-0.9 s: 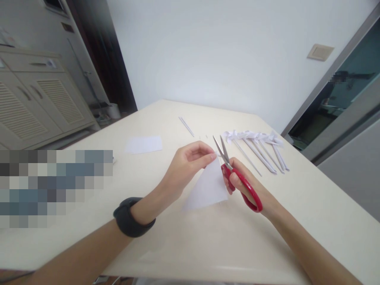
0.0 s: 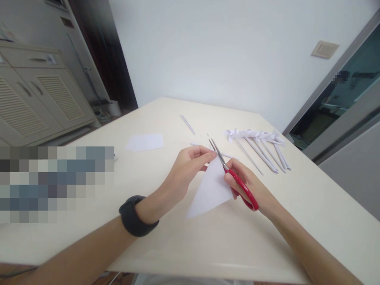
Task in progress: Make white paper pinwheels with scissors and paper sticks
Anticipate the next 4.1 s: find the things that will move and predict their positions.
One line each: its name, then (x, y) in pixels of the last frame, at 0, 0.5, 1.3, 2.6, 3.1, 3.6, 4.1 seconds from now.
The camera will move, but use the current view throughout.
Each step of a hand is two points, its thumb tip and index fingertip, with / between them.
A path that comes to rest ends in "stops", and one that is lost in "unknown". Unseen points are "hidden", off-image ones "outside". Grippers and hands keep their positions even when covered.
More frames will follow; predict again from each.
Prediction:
red-handled scissors: (230, 173) (230, 173) (229, 173) (231, 172) (230, 173) (236, 165) (227, 178)
right hand: (222, 177)/(229, 179) (221, 177)/(229, 180) (221, 179)/(229, 183) (223, 175)/(229, 180) (220, 178)/(229, 179) (229, 169)/(237, 176) (224, 183)/(225, 180)

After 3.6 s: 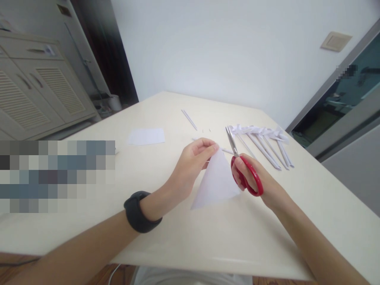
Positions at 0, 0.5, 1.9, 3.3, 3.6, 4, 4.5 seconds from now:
folded white paper square: (217, 182) (217, 181) (223, 164) (226, 163) (223, 161) (209, 150) (210, 156)
red-handled scissors: (239, 161) (229, 174) (232, 187) hidden (230, 188) (249, 161) (244, 174)
left hand: (220, 146)/(219, 152) (223, 150)/(221, 152) (231, 188)/(233, 175) (235, 161)/(222, 178) (232, 157)/(224, 169) (218, 147)/(212, 164) (218, 151)/(215, 162)
right hand: (233, 164)/(240, 172) (227, 179)/(227, 176) (236, 163)/(240, 166) unknown

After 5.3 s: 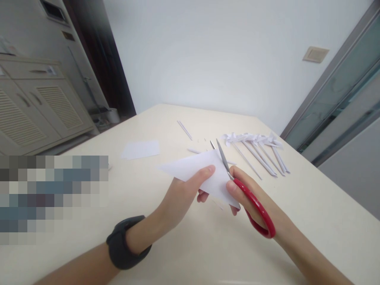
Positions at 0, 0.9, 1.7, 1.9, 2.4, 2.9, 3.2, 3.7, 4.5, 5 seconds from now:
folded white paper square: (204, 173) (206, 174) (207, 187) (209, 184) (219, 173) (220, 173) (221, 173) (218, 172) (214, 195) (214, 196)
red-handled scissors: (236, 184) (236, 184) (240, 166) (239, 169) (244, 164) (244, 164) (245, 164) (252, 160) (235, 174) (235, 171)
left hand: (212, 167)/(205, 187) (213, 167)/(201, 189) (223, 192)/(228, 184) (222, 191)/(227, 190) (222, 184)/(221, 182) (222, 195)/(222, 188) (226, 192)/(226, 188) (225, 186)/(226, 183) (225, 175)/(223, 179) (223, 174)/(222, 177)
right hand: (221, 187)/(233, 193) (223, 183)/(236, 195) (232, 181)/(236, 181) (230, 186)/(235, 182) (232, 180)/(239, 175) (232, 179)/(238, 174) (231, 180)/(238, 175) (252, 157)/(246, 172) (225, 186)/(233, 177) (230, 173)/(234, 178)

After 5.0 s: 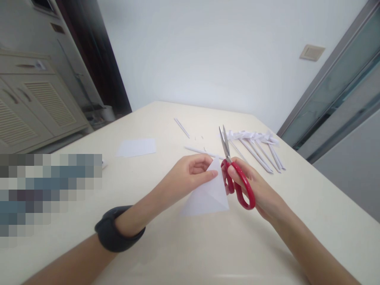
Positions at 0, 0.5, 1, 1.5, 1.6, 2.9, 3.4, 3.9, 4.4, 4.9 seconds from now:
folded white paper square: (210, 192) (218, 163) (217, 147) (206, 143) (198, 140) (185, 136) (183, 138) (182, 138) (190, 141) (196, 150)
red-handled scissors: (232, 168) (243, 163) (248, 162) (247, 162) (250, 162) (224, 183) (223, 182) (223, 182) (240, 167) (238, 171)
left hand: (219, 171)/(218, 174) (210, 168)/(226, 166) (211, 174)/(220, 169) (223, 170)/(222, 167) (220, 165)/(219, 166) (210, 159)/(210, 154) (210, 160)/(212, 155) (209, 159)/(212, 155) (216, 166)/(217, 166) (213, 165)/(218, 158)
right hand: (226, 170)/(230, 175) (231, 171)/(236, 173) (228, 175)/(237, 169) (230, 173)/(239, 169) (238, 165)/(243, 172) (218, 180)/(221, 192) (217, 179)/(220, 191) (213, 186)/(222, 193) (221, 176)/(230, 176) (220, 180)/(231, 176)

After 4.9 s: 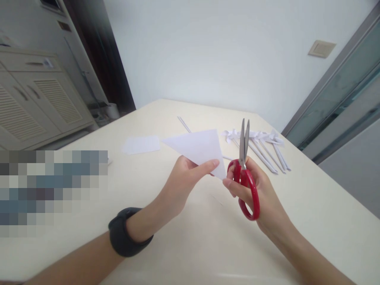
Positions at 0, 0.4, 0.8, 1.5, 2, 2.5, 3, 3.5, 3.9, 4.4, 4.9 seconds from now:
folded white paper square: (201, 148) (197, 147) (197, 146) (195, 148) (196, 148) (201, 151) (200, 176) (201, 181) (202, 174) (222, 165) (224, 167)
red-handled scissors: (243, 170) (244, 169) (232, 181) (230, 180) (230, 180) (235, 172) (224, 188) (224, 191) stops
left hand: (219, 163)/(223, 157) (217, 157)/(220, 150) (214, 155)/(220, 149) (213, 154)/(217, 148) (213, 154)/(219, 149) (217, 158)/(224, 155) (218, 168)/(214, 183) (220, 175)/(215, 189) (227, 178)/(224, 180) (219, 155)/(226, 152) (221, 156)/(231, 157)
right hand: (225, 179)/(236, 175) (228, 175)/(238, 178) (222, 181)/(230, 187) (219, 180)/(230, 190) (218, 179)/(228, 189) (225, 175)/(234, 183) (231, 190)/(222, 185) (231, 178)/(232, 175) (228, 190)/(220, 189) (234, 172)/(233, 175) (234, 167)/(237, 173)

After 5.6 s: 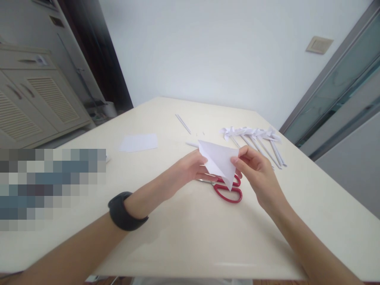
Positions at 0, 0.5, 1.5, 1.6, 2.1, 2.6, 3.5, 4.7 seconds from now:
folded white paper square: (220, 162) (213, 161) (217, 169) (217, 169) (214, 163) (214, 166) (215, 175) (221, 170)
left hand: (212, 158)/(225, 151) (211, 166)/(217, 155) (211, 169)/(217, 159) (212, 167)/(217, 157) (208, 155)/(215, 149) (207, 147)/(218, 151) (217, 165)/(212, 150) (217, 173)/(223, 173)
right hand: (234, 157)/(238, 163) (232, 161)/(232, 161) (225, 169)/(222, 166) (226, 168)/(222, 164) (231, 164)/(222, 158) (234, 167)/(222, 161) (224, 168)/(223, 172) (227, 164)/(231, 171)

